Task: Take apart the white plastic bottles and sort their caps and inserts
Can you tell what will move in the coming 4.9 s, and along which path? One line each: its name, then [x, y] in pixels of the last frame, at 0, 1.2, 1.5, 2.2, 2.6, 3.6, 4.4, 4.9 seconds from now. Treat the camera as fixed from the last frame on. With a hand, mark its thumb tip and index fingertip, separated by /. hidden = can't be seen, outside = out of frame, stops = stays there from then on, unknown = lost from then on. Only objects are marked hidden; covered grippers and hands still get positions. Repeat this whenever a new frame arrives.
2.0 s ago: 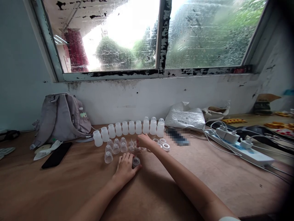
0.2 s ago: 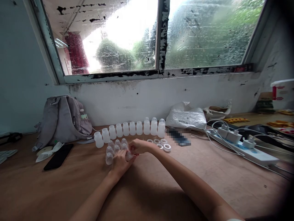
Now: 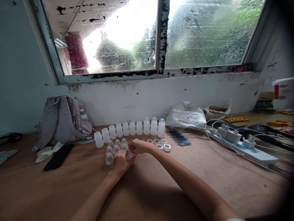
white plastic bottle: [147, 128] [147, 128] [147, 128] [147, 128] [147, 128] [150, 128] [133, 158] [144, 177]
clear dome cap: [147, 120] [147, 120] [147, 120] [147, 120] [147, 120] [152, 121] [131, 138] [159, 121]
white screw ring: [130, 155] hidden hidden [153, 157] [156, 155] stops
clear silicone nipple: [130, 153] [133, 160] [135, 158] hidden hidden [135, 155] stops
left hand: [135, 156]/[130, 153] [138, 163]/[134, 158] [138, 164]/[134, 155] [139, 165]/[139, 156] [139, 164]/[138, 156] [135, 157]/[136, 149] [138, 157]/[138, 153] [149, 181]/[149, 174]
right hand: [135, 151]/[132, 153] [138, 155]/[132, 153] [141, 150]/[137, 150] [148, 153]/[151, 151] [147, 140]/[150, 140] [150, 122]/[152, 117] [125, 138]/[129, 138] [160, 113]/[159, 116]

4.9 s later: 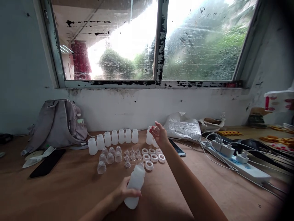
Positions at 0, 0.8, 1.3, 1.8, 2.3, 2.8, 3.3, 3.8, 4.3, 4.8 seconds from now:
white plastic bottle: [135, 190] [93, 151] [105, 158] [121, 172] [117, 177] [117, 174] [114, 170] [117, 173] [127, 179] [131, 173]
clear dome cap: [153, 130] [115, 167] [112, 166] [109, 166] stops
white screw ring: [140, 169] [85, 143] [101, 147] [123, 157] [122, 161] [123, 158] [120, 153] [122, 156] [132, 163] [142, 167]
clear silicone nipple: [142, 165] [82, 141] [100, 143] [107, 146] [116, 150] [125, 154] [122, 149] [124, 151] [134, 158] [145, 165]
left hand: [140, 194]/[141, 186] [99, 148]/[99, 148] [111, 155]/[109, 152] [125, 172]/[127, 170] [119, 174]/[126, 176] [119, 172]/[126, 173] [114, 167]/[123, 169] [118, 170]/[127, 171] [130, 179]/[132, 171] [133, 181]/[131, 167]
right hand: [154, 122]/[154, 125] [114, 170]/[110, 162] [116, 155]/[115, 154] [117, 151]/[119, 155] [118, 157]/[115, 156] [122, 158]/[119, 157] [122, 151]/[118, 147] [125, 148]/[124, 149] [131, 149]/[132, 151] [144, 158]/[148, 167]

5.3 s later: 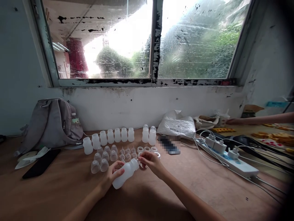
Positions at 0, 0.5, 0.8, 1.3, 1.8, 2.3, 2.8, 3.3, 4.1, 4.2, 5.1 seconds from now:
white plastic bottle: [124, 175] [120, 166] [123, 169] [124, 167] [124, 168] [138, 144] [137, 136] stops
white screw ring: [136, 163] [132, 178] [131, 179] [130, 177] [130, 177] [129, 175] [129, 175] [129, 176] [126, 179] [125, 179] [125, 182]
clear silicone nipple: [139, 161] [132, 174] [131, 176] [131, 175] [130, 174] [130, 172] [130, 173] [129, 173] [126, 176] [126, 176] [125, 179]
left hand: [124, 168]/[125, 166] [121, 165]/[124, 160] [128, 176]/[128, 165] [127, 174]/[125, 160] [126, 175]/[123, 160] [128, 178]/[125, 159] [128, 183]/[132, 171] [129, 183]/[131, 171] [129, 183]/[128, 175] [129, 183]/[128, 175] [129, 185]/[129, 178]
right hand: [140, 157]/[141, 160] [133, 171]/[132, 173] [132, 173]/[130, 170] [132, 175]/[131, 159] [134, 171]/[132, 169] [143, 146]/[142, 145] [136, 132]/[138, 132] [135, 131]/[137, 130] [127, 178]/[130, 174] [127, 177]/[130, 174] [131, 180]/[130, 180]

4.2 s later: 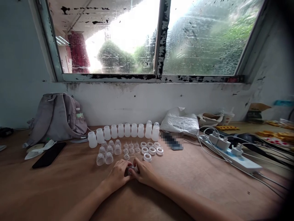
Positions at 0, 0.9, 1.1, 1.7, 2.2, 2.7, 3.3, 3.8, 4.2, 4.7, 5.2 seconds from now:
white screw ring: [130, 171] [130, 173] [130, 173] [131, 173] [131, 171] [130, 172] [132, 168] [133, 166] [138, 165] [154, 154] [155, 157]
clear silicone nipple: [131, 169] [130, 171] [130, 171] [132, 170] [137, 155] [133, 156] stops
left hand: [134, 175]/[133, 168] [134, 177]/[133, 170] [135, 177]/[134, 170] [135, 177]/[134, 169] [134, 176]/[134, 167] [135, 178]/[129, 167] [133, 173]/[128, 171] [129, 169]/[130, 171] [130, 170]/[134, 167] stops
right hand: [132, 170]/[134, 167] [135, 173]/[135, 172] [136, 172]/[134, 171] [137, 174]/[133, 169] [140, 159]/[138, 155] [135, 155]/[134, 153] [136, 159]/[134, 158] [135, 172]/[134, 169] [138, 168]/[136, 166] [157, 158]/[157, 156] [157, 161]/[155, 156]

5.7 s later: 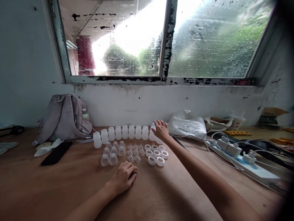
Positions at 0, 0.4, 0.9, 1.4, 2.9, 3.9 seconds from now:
white plastic bottle: [153, 133] [151, 134] [134, 165] [133, 165] [131, 172] [131, 167]
clear dome cap: [154, 125] [157, 129] [147, 158] [146, 158] [121, 158] [121, 158]
left hand: [136, 174]/[139, 171] [135, 171]/[139, 164] [138, 172]/[133, 155] [134, 171]/[133, 157] [130, 181]/[133, 164] [130, 162]/[133, 166]
right hand: [154, 128]/[154, 122] [153, 130]/[154, 124] [147, 156]/[145, 153] [151, 150]/[148, 149] [140, 184]/[136, 175] [145, 156]/[147, 159]

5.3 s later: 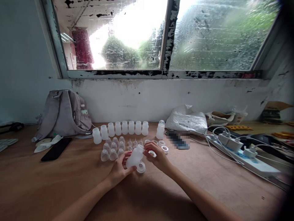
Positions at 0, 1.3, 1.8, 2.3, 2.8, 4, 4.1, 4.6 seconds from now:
white plastic bottle: [135, 157] [152, 130] stops
white screw ring: [141, 168] [141, 168] [141, 168] [134, 168] [134, 169] [134, 169] [135, 169] [134, 167]
clear silicone nipple: [141, 166] [141, 166] [141, 166] [134, 166] [135, 167] [143, 154] stops
left hand: [136, 167]/[133, 153] [130, 159]/[132, 160] [130, 161]/[133, 161] [136, 175]/[138, 164] [139, 175]/[135, 166] [138, 175]/[135, 166] [138, 175]/[135, 166] [136, 173]/[136, 162]
right hand: [144, 152]/[144, 151] [153, 126]/[152, 126] [140, 151]/[142, 151] [135, 170]/[139, 170] [136, 168]/[140, 168] [144, 152]/[143, 151] [144, 152]/[143, 151] [143, 154]/[140, 151]

